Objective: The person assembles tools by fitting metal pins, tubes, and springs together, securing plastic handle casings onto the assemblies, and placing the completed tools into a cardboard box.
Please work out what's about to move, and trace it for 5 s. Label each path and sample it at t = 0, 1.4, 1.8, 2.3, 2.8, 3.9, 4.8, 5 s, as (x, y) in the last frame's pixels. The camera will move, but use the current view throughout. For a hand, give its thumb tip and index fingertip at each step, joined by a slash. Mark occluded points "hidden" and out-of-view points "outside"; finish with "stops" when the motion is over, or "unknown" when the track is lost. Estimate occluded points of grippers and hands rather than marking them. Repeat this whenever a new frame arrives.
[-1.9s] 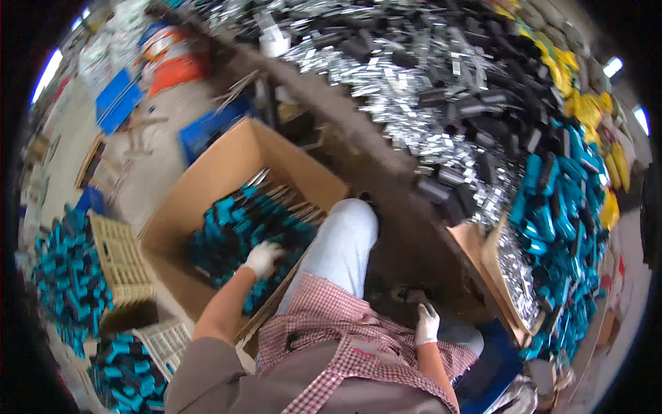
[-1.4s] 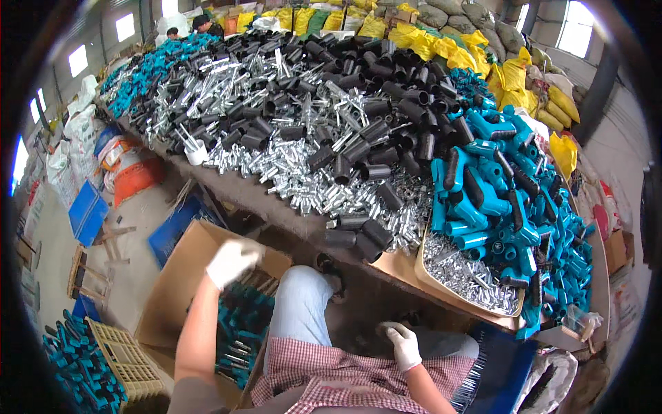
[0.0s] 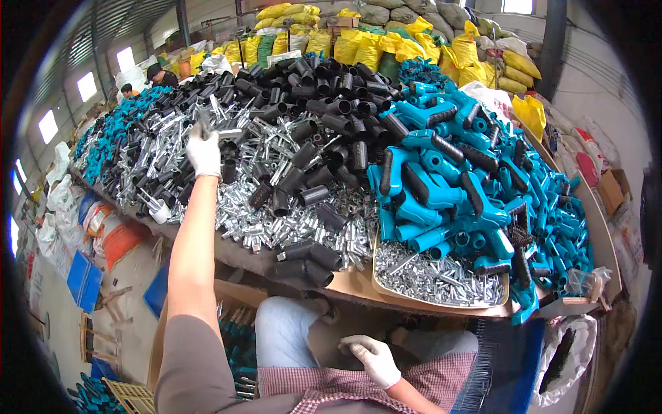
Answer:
slotted steel tube: hidden hidden hidden (312, 138) (301, 144) (316, 351) (352, 359) (370, 369)
small coil spring: hidden hidden hidden hidden hidden (365, 358) (374, 360) (391, 370)
left hand: (211, 131)/(205, 121) (342, 231)/(331, 216) (337, 198)/(321, 192) (328, 151)/(322, 153) (317, 154)/(315, 156) (305, 355)/(297, 347) (358, 372)/(358, 350) (370, 379)/(376, 361)
right hand: (353, 349)/(344, 343) (368, 349)/(354, 353) (356, 331)/(342, 329) (345, 269)/(318, 252) (353, 268)/(323, 252) (381, 359)/(375, 351) (377, 365)/(369, 357) (391, 377)/(386, 367)

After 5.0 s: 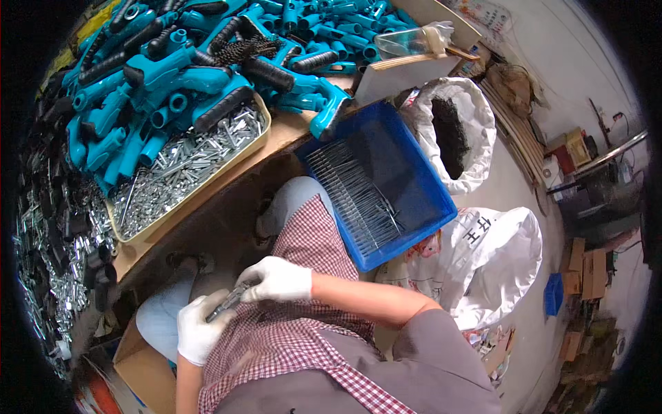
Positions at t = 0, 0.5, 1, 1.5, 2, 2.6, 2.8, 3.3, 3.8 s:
slotted steel tube: (223, 305) (223, 299) (217, 298) (209, 302) (165, 315) (161, 315) (167, 317) (186, 334) (195, 336)
small coil spring: (244, 287) (237, 280) (226, 279) (212, 280) (161, 284) (154, 286) (162, 287) (197, 309) hidden
long steel firing pin: hidden hidden (370, 212) (340, 174) (209, 311) (206, 306) (209, 301) (217, 279) (207, 302)
left hand: (232, 314)/(221, 294) (225, 312)/(217, 293) (217, 312)/(210, 293) (213, 317)/(206, 295) (174, 329)/(159, 306) (170, 331)/(157, 309) (176, 333)/(161, 312) (197, 344)/(176, 322) (207, 344)/(191, 323)
right hand: (245, 296)/(241, 286) (364, 222)/(363, 222) (366, 226)/(367, 225) (337, 180)/(339, 169) (210, 315)/(203, 303) (205, 316)/(202, 303) (208, 307)/(207, 298) (221, 286)/(218, 274) (199, 319)/(205, 295)

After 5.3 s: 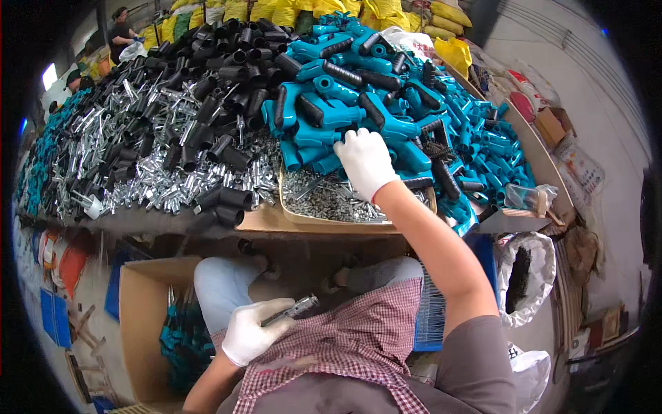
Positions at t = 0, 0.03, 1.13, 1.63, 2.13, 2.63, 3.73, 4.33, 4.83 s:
slotted steel tube: (292, 312) (290, 311) (280, 307) (280, 309) (283, 322) (282, 334) hidden hidden hidden
teal tubular casing: hidden hidden (360, 163) (336, 295) (324, 311) (311, 323) (314, 308) (296, 317) (294, 327)
small steel catch piece: hidden hidden hidden hidden hidden hidden (382, 205) (305, 311) hidden
left hand: (290, 324)/(287, 304) (291, 324)/(287, 304) (279, 322)/(274, 299) (277, 321)/(275, 297) (287, 338)/(287, 313) (306, 344)/(301, 315) (312, 327)/(311, 299) (299, 330)/(294, 309) (303, 337)/(294, 318)
right hand: (347, 156)/(343, 152) (345, 154)/(343, 151) (351, 179)/(348, 154) (356, 298)/(336, 282) (343, 312)/(330, 293) (321, 318)/(314, 303) (384, 209)/(386, 204) (315, 316)/(311, 307) (307, 328)/(308, 309)

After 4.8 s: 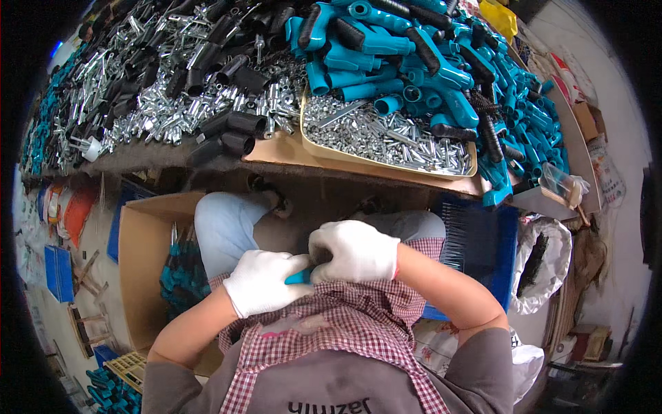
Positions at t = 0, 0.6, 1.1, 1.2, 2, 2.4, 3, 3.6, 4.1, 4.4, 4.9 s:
teal tubular casing: (301, 276) (306, 282) (317, 289) (316, 287) (316, 277) (317, 275) (325, 246) (319, 245) (315, 248) (314, 249) (303, 260)
small steel pin: hidden hidden hidden hidden hidden hidden hidden hidden (362, 142) (386, 132) (310, 249)
left hand: (310, 289)/(302, 266) (313, 296)/(313, 269) (315, 301)/(319, 270) (314, 300)/(318, 270) (312, 297)/(316, 268) (314, 296)/(319, 265) (305, 269)/(311, 232) (303, 271)/(304, 235) (303, 272)/(302, 238) (301, 272)/(300, 236) (298, 273)/(305, 219)
right hand: (316, 280)/(319, 257) (314, 285)/(320, 276) (319, 277)/(325, 280) (318, 276)/(323, 278) (315, 291)/(321, 283) (311, 286)/(324, 275) (368, 147)/(373, 143) (377, 135)/(384, 133) (364, 145)/(370, 136) (390, 129)/(386, 124) (312, 249)/(310, 242)

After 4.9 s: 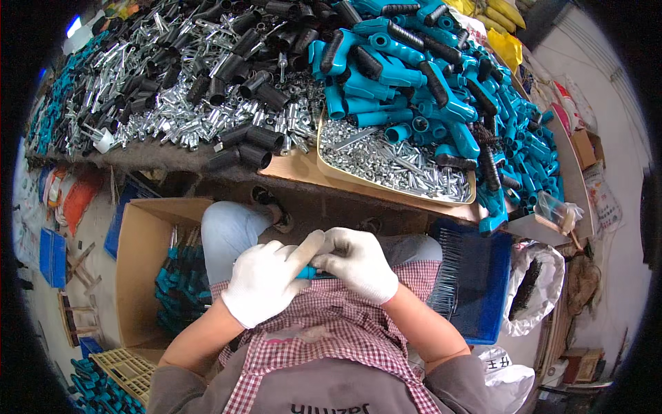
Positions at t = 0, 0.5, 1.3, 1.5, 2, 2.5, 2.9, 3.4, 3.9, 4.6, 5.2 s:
slotted steel tube: hidden hidden hidden (279, 287) (258, 277) (236, 265) (192, 268) (198, 272) (293, 298) hidden hidden
teal tubular casing: (309, 272) (312, 277) (315, 242) (309, 231) (306, 233) (233, 218) (178, 213) (193, 217) (315, 265) (353, 267) (340, 236)
small steel catch piece: hidden hidden (311, 244) (307, 227) (304, 235) hidden hidden hidden hidden hidden hidden
small steel pin: (316, 263) (323, 277) hidden hidden hidden hidden hidden hidden hidden hidden hidden
black plastic sleeve: hidden hidden hidden hidden hidden hidden hidden (183, 113) (337, 242) (360, 265) (345, 234)
large dark coil spring: hidden hidden hidden hidden hidden hidden hidden hidden hidden (476, 129) (445, 143)
left hand: (303, 284)/(314, 234) (312, 294)/(311, 247) (302, 271)/(299, 239) (299, 255)/(303, 230) (292, 262)/(296, 234) (226, 252)/(240, 222) (171, 232)/(186, 211) (183, 238)/(199, 217) (313, 260)/(323, 249) (354, 292)/(357, 248) (357, 263)/(336, 224)
right hand: (318, 263)/(316, 257) (328, 286)/(321, 263) (406, 174)/(400, 166) (336, 239)/(338, 234) (300, 253)/(308, 224) (222, 233)/(229, 206) (194, 134)/(188, 131) (180, 135)/(178, 102) (338, 253)/(348, 206) (487, 137)/(485, 130) (457, 153)/(448, 147)

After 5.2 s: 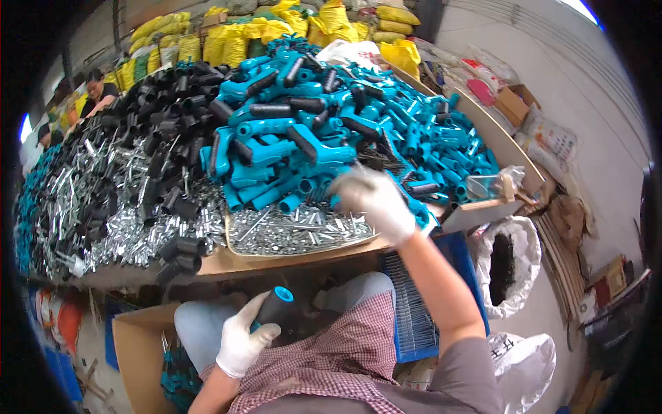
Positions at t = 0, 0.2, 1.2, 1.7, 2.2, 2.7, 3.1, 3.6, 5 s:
slotted steel tube: hidden hidden hidden hidden (211, 387) (175, 350) hidden hidden (186, 343)
teal tubular casing: (270, 308) (255, 332) (261, 335) (249, 348) (246, 372) (244, 349) (236, 343) (246, 354) (238, 349)
black plastic sleeve: (274, 305) (274, 319) (265, 331) (255, 344) (258, 367) (261, 348) (243, 338) (251, 351) (249, 347)
large dark coil spring: (335, 193) (325, 215) (286, 311) hidden hidden hidden hidden hidden hidden
teal pistol-grip handle with black pad: (319, 148) (319, 148) (313, 257) (307, 327) (299, 320) (313, 347) (290, 320) (278, 330) (293, 343)
left hand: (285, 327)/(269, 298) (279, 342)/(263, 302) (270, 354)/(256, 317) (261, 367)/(249, 333) (245, 375)/(268, 364) (246, 367)/(242, 335) (240, 349)/(234, 337) (260, 355)/(252, 341) (231, 344)/(231, 336)
right hand: (348, 198)/(341, 194) (287, 302)/(281, 293) (336, 239)/(300, 243) (288, 317)/(276, 313) (299, 358)/(274, 363) (294, 349)/(277, 339) (288, 322)/(272, 278) (294, 308)/(285, 305) (284, 323)/(289, 332)

